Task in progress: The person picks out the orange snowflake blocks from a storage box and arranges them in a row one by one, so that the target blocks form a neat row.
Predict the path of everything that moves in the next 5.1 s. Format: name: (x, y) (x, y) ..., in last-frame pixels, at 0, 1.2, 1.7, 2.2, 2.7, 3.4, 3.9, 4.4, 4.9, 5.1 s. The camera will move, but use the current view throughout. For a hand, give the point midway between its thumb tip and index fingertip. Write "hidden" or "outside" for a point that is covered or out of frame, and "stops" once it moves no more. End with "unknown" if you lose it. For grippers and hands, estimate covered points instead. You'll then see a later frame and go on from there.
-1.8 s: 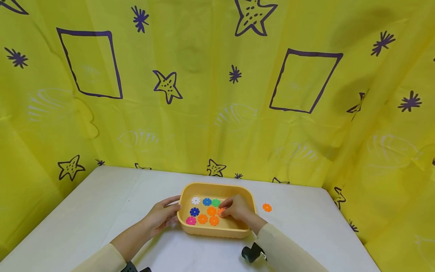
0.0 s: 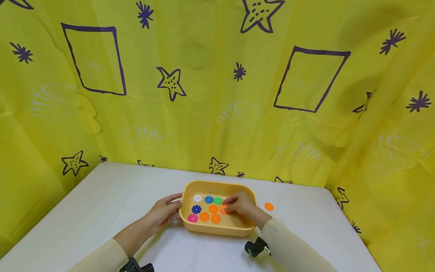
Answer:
orange snowflake block: (224, 209) (225, 206) (227, 206) (228, 204) (234, 200) (237, 199) (240, 196) (246, 194) (252, 196) (254, 196)
right hand: (228, 208) (229, 205) (231, 204) (233, 202) (237, 199) (240, 197) (243, 194) (250, 193) (256, 194) (257, 195)

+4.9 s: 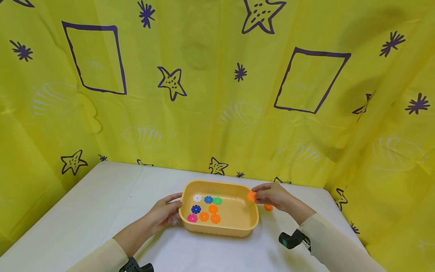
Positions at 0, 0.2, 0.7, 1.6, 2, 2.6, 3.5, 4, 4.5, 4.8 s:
orange snowflake block: (251, 196) (254, 197) (257, 197) (272, 200) (276, 202) (278, 205) stops
right hand: (255, 195) (257, 195) (261, 195) (277, 200) (280, 202) (283, 204) stops

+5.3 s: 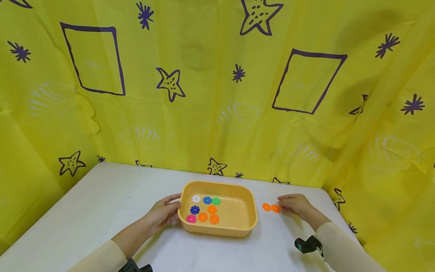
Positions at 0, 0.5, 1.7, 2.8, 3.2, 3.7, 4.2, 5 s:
right hand: (283, 202) (273, 198) (244, 205) (227, 211) (224, 212) (221, 215) (219, 215) (218, 217)

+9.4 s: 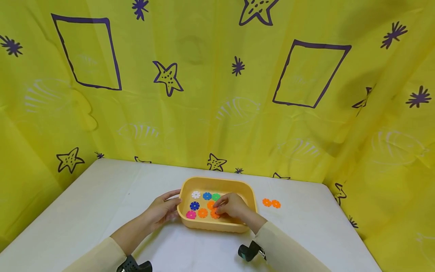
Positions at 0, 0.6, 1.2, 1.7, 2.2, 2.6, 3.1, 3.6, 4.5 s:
orange snowflake block: (215, 214) (215, 213) (216, 212) (218, 210) (220, 208) (223, 207) (225, 205) (229, 204) (237, 200)
right hand: (218, 211) (218, 211) (219, 209) (222, 207) (224, 206) (227, 205) (229, 204) (233, 203) (240, 199)

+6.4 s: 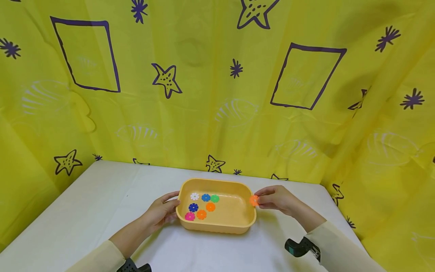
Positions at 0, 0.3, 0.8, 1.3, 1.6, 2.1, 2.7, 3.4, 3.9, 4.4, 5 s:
orange snowflake block: (254, 200) (258, 200) (266, 197) (272, 196) (275, 196) (278, 198) (283, 200) (284, 204) stops
right hand: (258, 200) (262, 199) (270, 197) (278, 197) (281, 197) (285, 199) (288, 200) (290, 204) stops

